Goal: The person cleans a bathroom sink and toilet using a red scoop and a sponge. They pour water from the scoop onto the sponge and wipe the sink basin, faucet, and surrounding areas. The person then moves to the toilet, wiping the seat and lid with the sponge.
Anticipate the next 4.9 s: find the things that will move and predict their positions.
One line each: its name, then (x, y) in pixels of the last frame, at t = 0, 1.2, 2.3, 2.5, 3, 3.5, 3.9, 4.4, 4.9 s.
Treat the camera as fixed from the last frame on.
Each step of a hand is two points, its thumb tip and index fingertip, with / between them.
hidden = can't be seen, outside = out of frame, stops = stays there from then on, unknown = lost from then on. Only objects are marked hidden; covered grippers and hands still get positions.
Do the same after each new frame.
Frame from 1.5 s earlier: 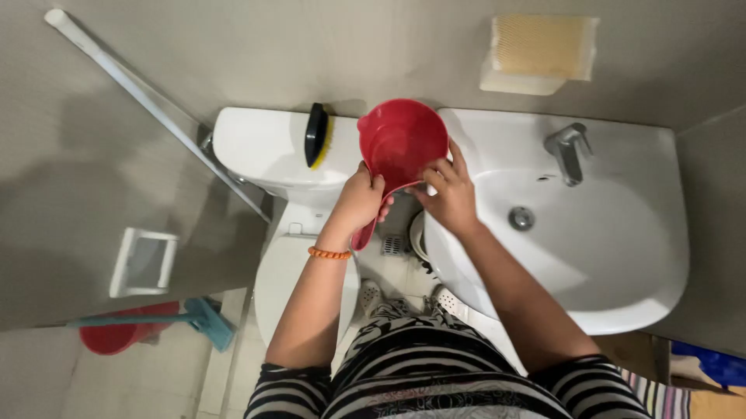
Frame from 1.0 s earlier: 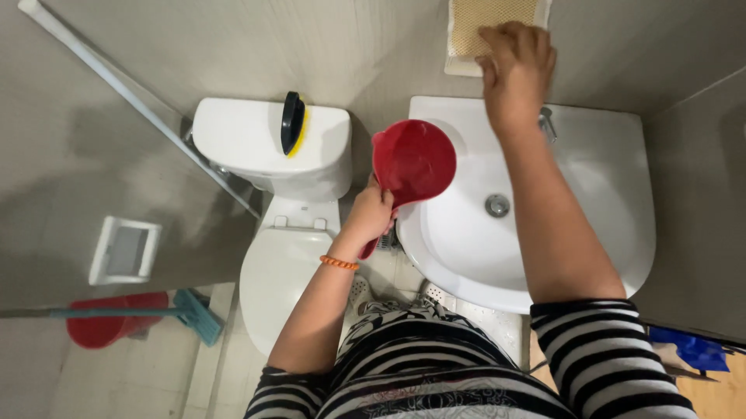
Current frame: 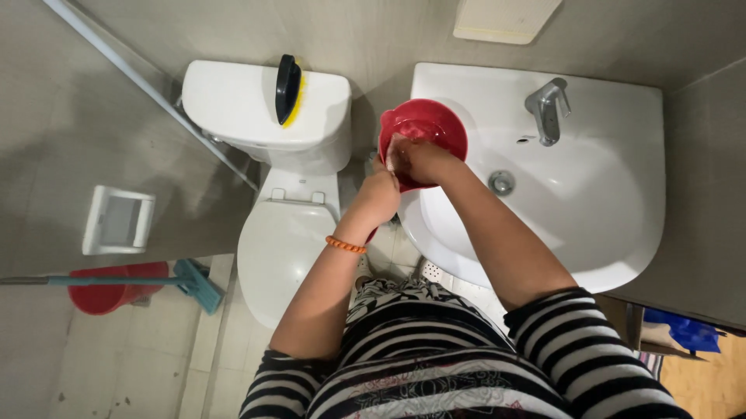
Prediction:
red plastic scoop: (422, 137) (410, 155) (414, 149) (414, 150) (351, 149) (364, 182) (358, 203) (350, 200) (353, 207)
beige sponge: (399, 152) (486, 78) (510, 94) (495, 87) (404, 130) (404, 135) (409, 109) (405, 174) (435, 235)
left hand: (391, 175)/(372, 156) (382, 185)/(370, 175) (387, 178)/(368, 160) (387, 177)/(372, 162) (333, 185)/(329, 176) (347, 219)/(339, 210) (340, 239)/(332, 226) (324, 231)/(322, 219) (325, 232)/(327, 218)
right hand: (398, 167)/(395, 152) (475, 95)/(484, 66) (495, 107)/(523, 83) (486, 99)/(510, 72) (398, 142)/(396, 109) (404, 147)/(394, 132) (404, 124)/(411, 89) (391, 205)/(406, 168) (419, 252)/(447, 227)

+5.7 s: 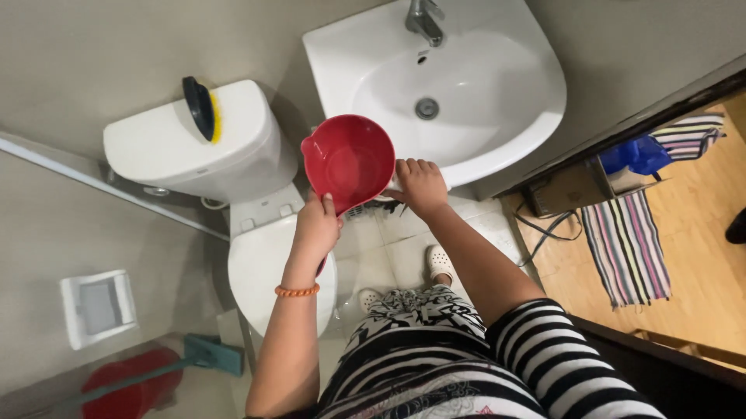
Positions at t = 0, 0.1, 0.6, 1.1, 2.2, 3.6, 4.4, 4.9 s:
red plastic scoop: (349, 163) (361, 164) (406, 157) (409, 155) (439, 152) (466, 129) (447, 129) (445, 129)
beige sponge: (396, 180) (404, 185) (482, 157) (456, 163) (542, 98) (548, 80) (504, 79) (431, 145)
left hand: (329, 193)/(333, 199) (341, 192)/(343, 201) (386, 184)/(385, 188) (389, 179)/(381, 183) (413, 174)/(403, 174) (441, 146)/(435, 161) (432, 146)/(422, 151) (420, 147)/(409, 133)
right hand: (384, 195)/(400, 166) (392, 195)/(408, 167) (479, 149)/(478, 151) (455, 155)/(457, 156) (525, 113)/(524, 99) (522, 82)/(562, 57) (507, 86)/(502, 65) (429, 154)/(430, 136)

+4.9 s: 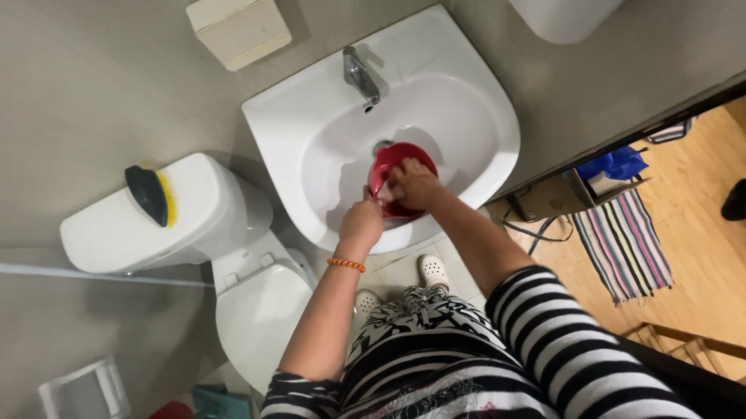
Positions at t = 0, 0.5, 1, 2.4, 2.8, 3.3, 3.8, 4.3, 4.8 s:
red plastic scoop: (400, 179) (413, 179) (425, 159) (417, 150) (416, 150) (418, 150) (422, 154) (416, 161) (388, 175)
beige sponge: (393, 189) (420, 164) (488, 109) (433, 29) (407, 27) (371, 62) (395, 124) (408, 175) (391, 188)
left hand: (377, 202)/(365, 187) (389, 195)/(384, 198) (401, 179)/(396, 174) (396, 170)/(395, 176) (394, 171)/(394, 178) (396, 170)/(396, 180) (398, 172)/(397, 182) (393, 187)/(391, 200) (365, 199)/(363, 214)
right hand: (392, 200)/(392, 178) (419, 170)/(415, 152) (485, 133)/(487, 105) (429, 48)/(441, 17) (400, 46)/(411, 15) (379, 80)/(363, 55) (408, 121)/(391, 114) (419, 174)/(413, 170) (396, 185)/(397, 191)

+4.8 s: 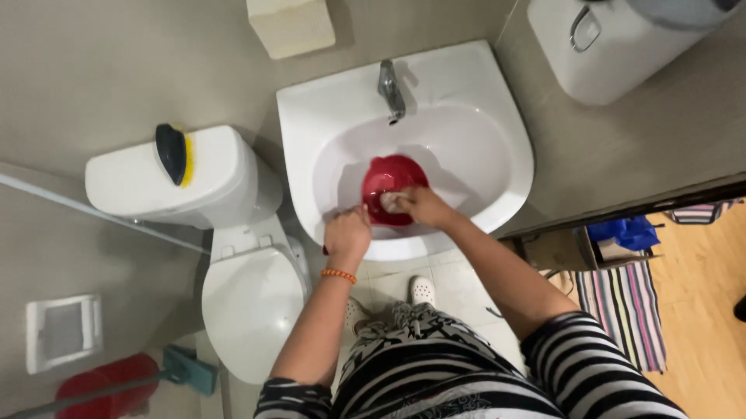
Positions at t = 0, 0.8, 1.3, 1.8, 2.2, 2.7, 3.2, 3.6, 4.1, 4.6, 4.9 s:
red plastic scoop: (392, 190) (374, 192) (374, 191) (373, 192) (374, 193) (378, 197) stops
beige sponge: (393, 203) (454, 208) (450, 205) (406, 219) (428, 212) (441, 222) (385, 237) (441, 223) (461, 194) (462, 199) (421, 224)
left hand: (365, 207)/(360, 222) (347, 209)/(343, 228) (347, 207)/(339, 228) (346, 207)/(341, 227) (347, 207)/(340, 229) (350, 210)/(342, 230) stops
right hand: (398, 201)/(399, 206) (450, 215)/(451, 207) (453, 220)/(450, 212) (410, 224)/(403, 211) (422, 226)/(425, 223) (431, 222)/(431, 228) (389, 239)/(395, 236) (445, 219)/(448, 219) (448, 213)/(458, 207) (450, 212)/(455, 207) (424, 228)/(433, 228)

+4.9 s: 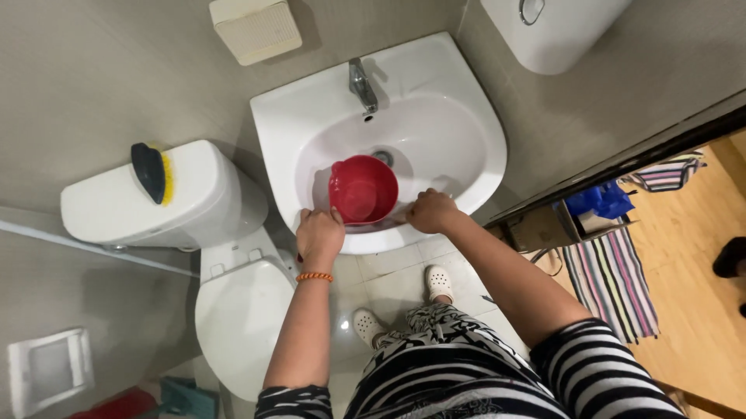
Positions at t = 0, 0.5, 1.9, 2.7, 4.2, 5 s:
beige sponge: (407, 213) (464, 151) (409, 118) (395, 214) hidden (411, 201)
right hand: (410, 216)/(419, 217) (465, 173)/(469, 163) (431, 139)/(410, 121) (384, 219)/(411, 217) (417, 181)/(419, 179) (413, 206)/(425, 206)

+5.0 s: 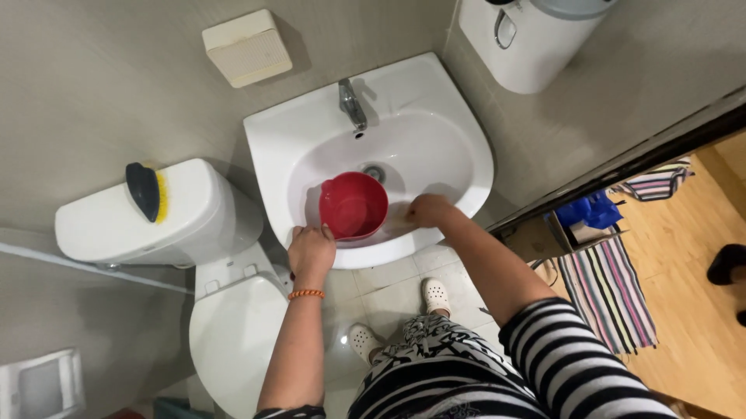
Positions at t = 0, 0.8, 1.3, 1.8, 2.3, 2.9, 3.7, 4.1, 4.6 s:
red plastic scoop: (352, 208) (352, 206) (350, 203) (349, 199) (345, 204) (348, 208) (357, 191) (411, 167) (400, 157)
beige sponge: (403, 215) (400, 220) (411, 190) (401, 159) (425, 191) (389, 233) (375, 241) (367, 241) (359, 240)
left hand: (325, 225)/(322, 242) (325, 223)/(321, 241) (325, 224)/(323, 242) (325, 225)/(324, 241) (324, 224)/(325, 243) (331, 224)/(328, 239) (336, 212)/(339, 223) (395, 189)/(395, 202) (405, 178)/(403, 193)
right hand: (406, 220)/(417, 220) (401, 222)/(415, 219) (413, 211)/(416, 210) (406, 177)/(401, 161) (428, 212)/(429, 203) (396, 216)/(402, 221) (385, 242)/(390, 238) (384, 250)/(387, 239) (384, 261)/(386, 253)

